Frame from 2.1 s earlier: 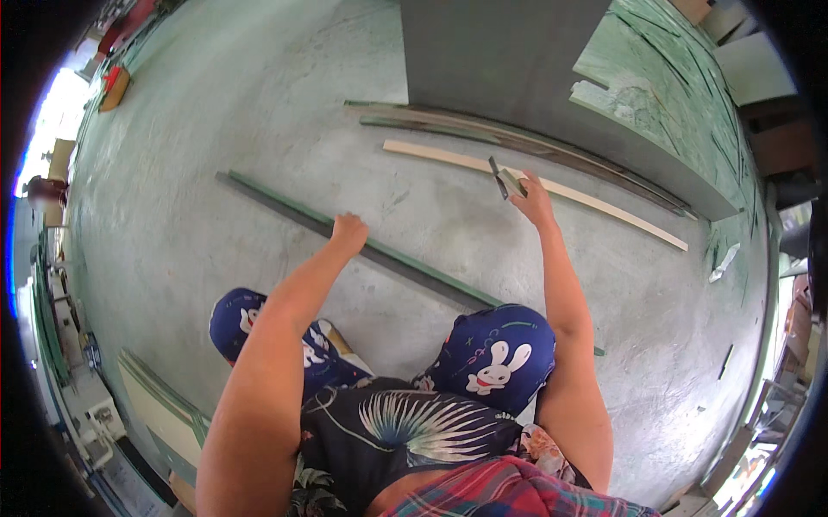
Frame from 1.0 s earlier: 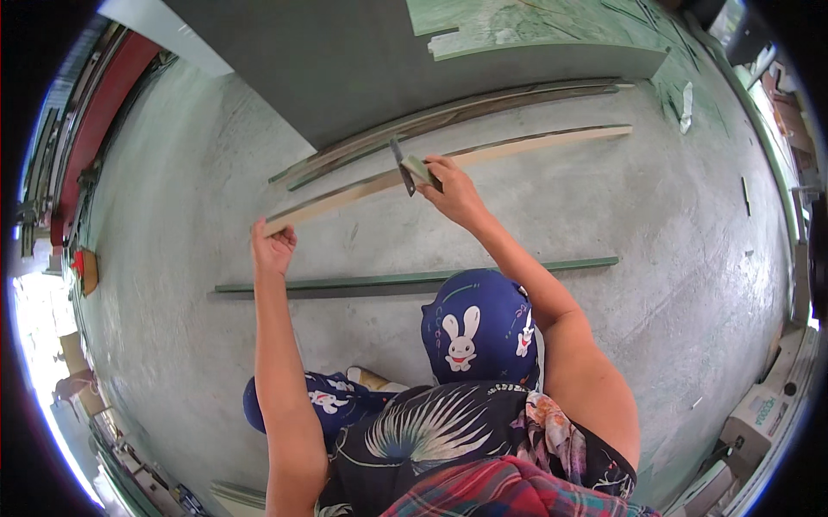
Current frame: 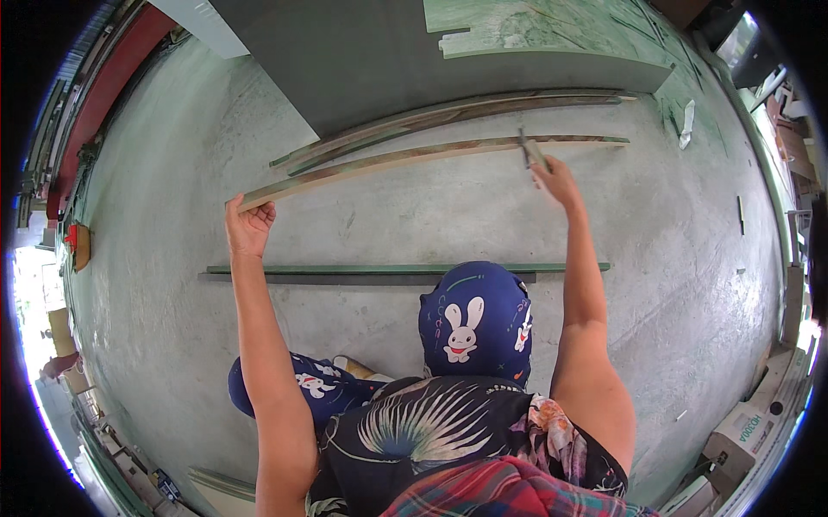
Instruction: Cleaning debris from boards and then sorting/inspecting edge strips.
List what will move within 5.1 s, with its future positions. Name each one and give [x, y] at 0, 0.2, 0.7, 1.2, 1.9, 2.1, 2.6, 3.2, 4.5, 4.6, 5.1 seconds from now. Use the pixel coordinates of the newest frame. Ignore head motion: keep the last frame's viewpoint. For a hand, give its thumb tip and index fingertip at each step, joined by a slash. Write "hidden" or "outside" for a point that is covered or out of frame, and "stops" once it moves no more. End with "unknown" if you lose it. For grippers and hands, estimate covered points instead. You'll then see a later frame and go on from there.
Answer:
scraper with black blade and wooden handle: [533, 154] [595, 153] [484, 130] [378, 158] [498, 179] [522, 187] [490, 171] [435, 172] [559, 178] [532, 166] [433, 152]
long beige and green board strip: [442, 151] [442, 150] [448, 141] [348, 170] [329, 181] [320, 189] [316, 196] [298, 177] [309, 200] [299, 202] [303, 177]
left hand: [238, 193]/[255, 195] [236, 191]/[254, 192] [214, 183]/[235, 178] [285, 175]/[292, 164] [210, 199]/[222, 191] [202, 209]/[215, 200] [197, 208]/[215, 196] [172, 221]/[215, 199] [170, 241]/[208, 187] [168, 243]/[206, 189] [178, 229]/[218, 176]
right hand: [535, 165]/[538, 168] [572, 159]/[580, 156] [482, 146]/[484, 130] [388, 177]/[390, 155] [493, 192]/[493, 188] [519, 186]/[521, 187] [492, 196]/[494, 166] [443, 190]/[433, 163] [554, 189]/[560, 177] [534, 180]/[538, 166] [438, 184]/[438, 161]

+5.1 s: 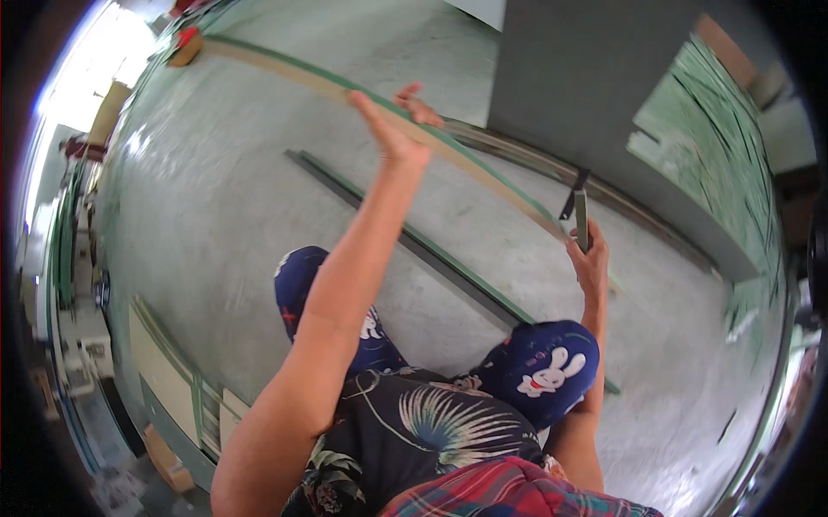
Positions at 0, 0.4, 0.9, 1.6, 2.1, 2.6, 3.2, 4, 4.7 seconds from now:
scraper with black blade and wooden handle: [581, 213] [575, 205] [596, 216] [655, 259] [539, 148] [422, 120] [487, 146] [663, 281] [519, 186]
long beige and green board strip: [449, 146] [465, 144] [491, 163] [549, 197] [534, 175] [423, 98] [579, 214] [549, 206] [579, 229]
left hand: [343, 99]/[415, 90] [353, 100]/[420, 93] [334, 94]/[366, 91] [393, 107]/[411, 111] [392, 100]/[415, 102] [386, 97]/[423, 104] [384, 98]/[423, 104] [363, 103]/[406, 103] [351, 105]/[392, 110]
right hand: [568, 240]/[578, 223] [560, 228]/[566, 215] [586, 236]/[599, 225] [646, 272]/[658, 267] [537, 170]/[538, 155] [418, 140]/[421, 117] [488, 167]/[490, 144] [660, 286]/[660, 281] [525, 211]/[520, 190]

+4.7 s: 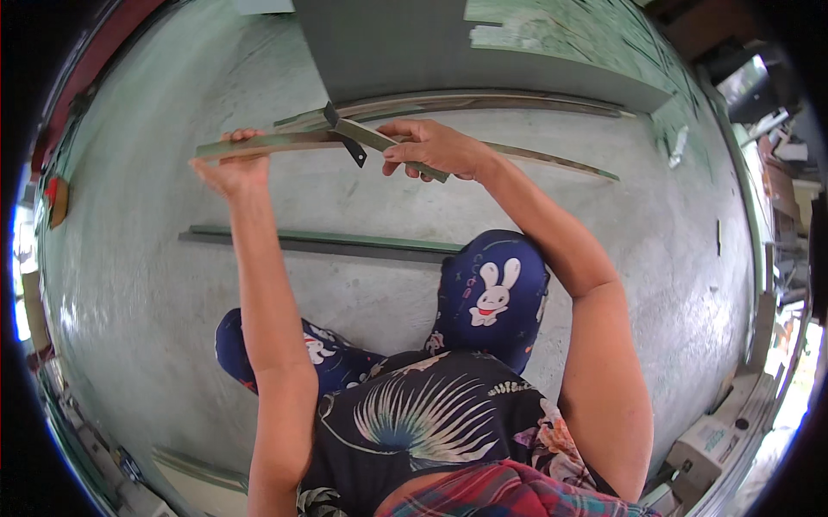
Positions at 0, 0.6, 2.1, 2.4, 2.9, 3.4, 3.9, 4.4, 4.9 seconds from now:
scraper with black blade and wooden handle: [371, 140] [592, 167] [427, 193] [419, 206] [438, 211] [439, 226] [434, 229] [466, 210] [406, 182]
long beige and green board strip: [466, 143] [442, 143] [345, 217] [356, 226] [382, 236] [410, 235] stops
long dark grey and green board strip: [459, 109] [459, 109] [459, 109] [459, 109] [459, 109] [459, 109] [494, 114] [474, 128] [441, 150]
left hand: [192, 164]/[226, 145] [196, 172]/[227, 148] [311, 192]/[296, 191] [351, 229]/[343, 215] [346, 220]/[337, 219] [340, 142]/[340, 124] [334, 149]/[332, 135] [351, 176]/[339, 169] [301, 210]/[283, 208]
right hand: [387, 158]/[377, 143] [578, 180]/[576, 175] [433, 217]/[431, 211] [430, 223]/[426, 217] [442, 236]/[441, 227] [438, 245]/[443, 233] [432, 246]/[438, 235] [460, 227]/[462, 218] [426, 199]/[420, 190]

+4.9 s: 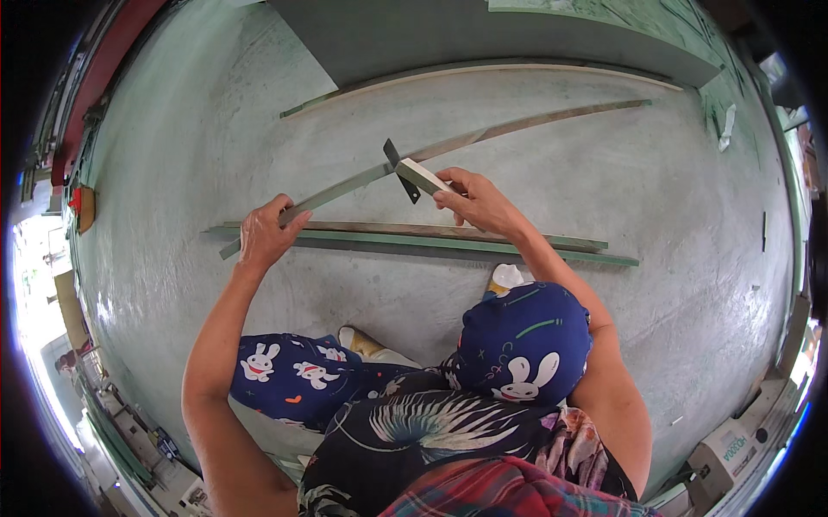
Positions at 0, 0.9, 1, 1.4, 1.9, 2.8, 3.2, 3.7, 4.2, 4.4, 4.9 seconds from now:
scraper with black blade and wooden handle: [418, 176] [588, 130] [568, 127] [536, 120] [417, 173] [563, 141] [639, 145] [494, 168] [485, 192] [489, 195] [554, 178]
long dark grey and green board strip: [446, 146] [457, 148] [454, 148] [463, 154] [399, 196] [378, 182] [378, 185] [377, 220] [395, 222] [398, 221] [439, 196]
left hand: [305, 214]/[287, 213] [307, 219]/[287, 219] [308, 221]/[287, 221] [313, 235]/[295, 230] [351, 236]/[339, 227] [301, 217]/[285, 215] [307, 223]/[292, 219] [357, 234]/[349, 221] [392, 239]/[382, 228] [397, 238]/[387, 227] [327, 217]/[325, 200]
right hand: [441, 197]/[436, 183] [580, 138]/[572, 132] [565, 136]/[556, 127] [526, 131]/[515, 119] [409, 198]/[403, 188] [572, 152]/[565, 144] [629, 158]/[627, 160] [495, 198]/[498, 172] [491, 221]/[494, 198] [493, 224]/[500, 197] [558, 203]/[568, 179]

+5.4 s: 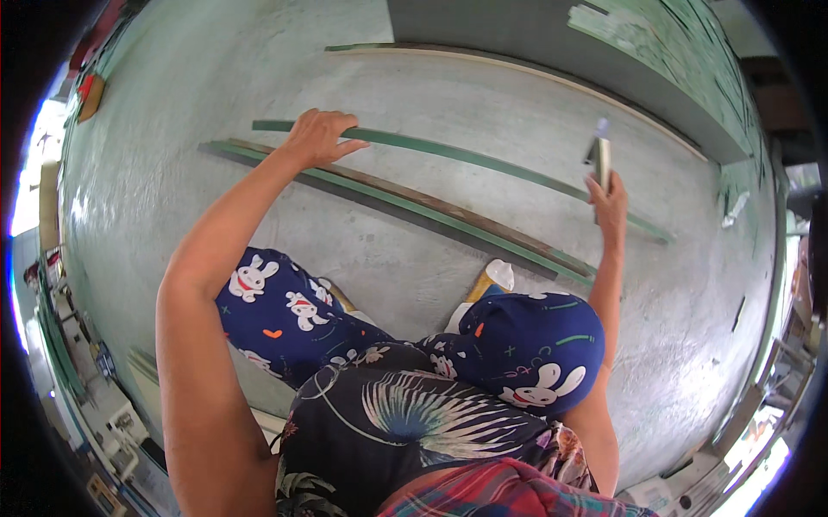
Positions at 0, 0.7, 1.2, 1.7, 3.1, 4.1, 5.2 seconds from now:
scraper with black blade and wooden handle: [602, 162] [575, 202] [621, 195] [543, 188] [488, 204] [527, 167] [588, 146]
long dark grey and green board strip: [479, 159] [489, 165] [492, 172] [445, 177] [448, 196] stops
long beige and green board strip: [543, 75] [543, 75] [543, 75] [543, 75] [543, 75] [517, 98] [484, 105]
left hand: [359, 144]/[347, 130] [357, 148]/[339, 138] [353, 151]/[340, 139] [311, 157]/[300, 145] [366, 55]/[370, 41] [341, 112]/[322, 103] [247, 139]/[240, 121]
right hand: [585, 183]/[591, 176] [575, 218]/[571, 211] [612, 210]/[615, 198] [540, 206]/[537, 199] [482, 215]/[475, 208] [524, 194]/[528, 173] [589, 167]/[588, 151]

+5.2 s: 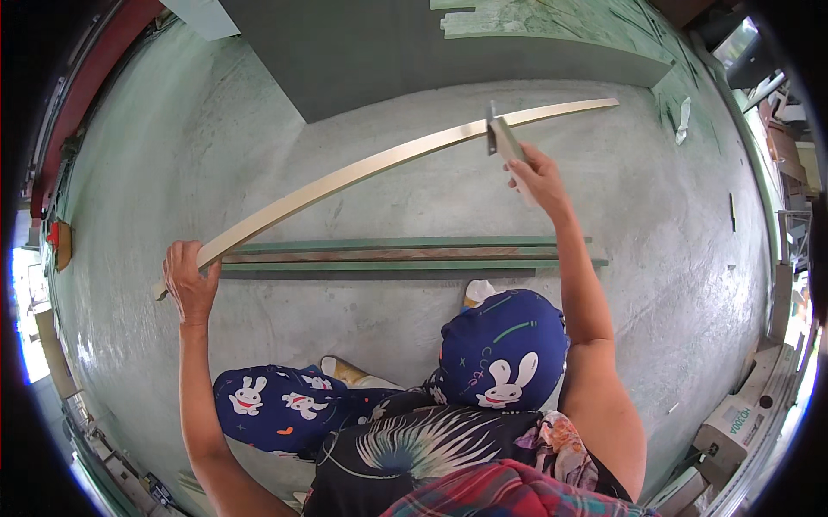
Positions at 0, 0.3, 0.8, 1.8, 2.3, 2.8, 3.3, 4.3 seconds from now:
scraper with black blade and wooden handle: [506, 143] [510, 139] [495, 142] [368, 93] [347, 144] [450, 151] [585, 153] [492, 166]
long beige and green board strip: [388, 158] [397, 156] [411, 151] [347, 115] [321, 165] [338, 168] [331, 170] [304, 183]
left hand: [211, 261]/[200, 248] [212, 261]/[201, 248] [213, 260]/[205, 249] [247, 230]/[241, 203] [176, 189]/[204, 179] [151, 208]/[167, 201] [162, 202]/[170, 201] [142, 201]/[150, 200]
right hand: [514, 162]/[509, 148] [511, 165]/[512, 145] [494, 170]/[506, 139] [388, 124]/[396, 99] [368, 177]/[370, 132] [462, 176]/[458, 155] [572, 158]/[573, 161] [504, 170]/[494, 165]

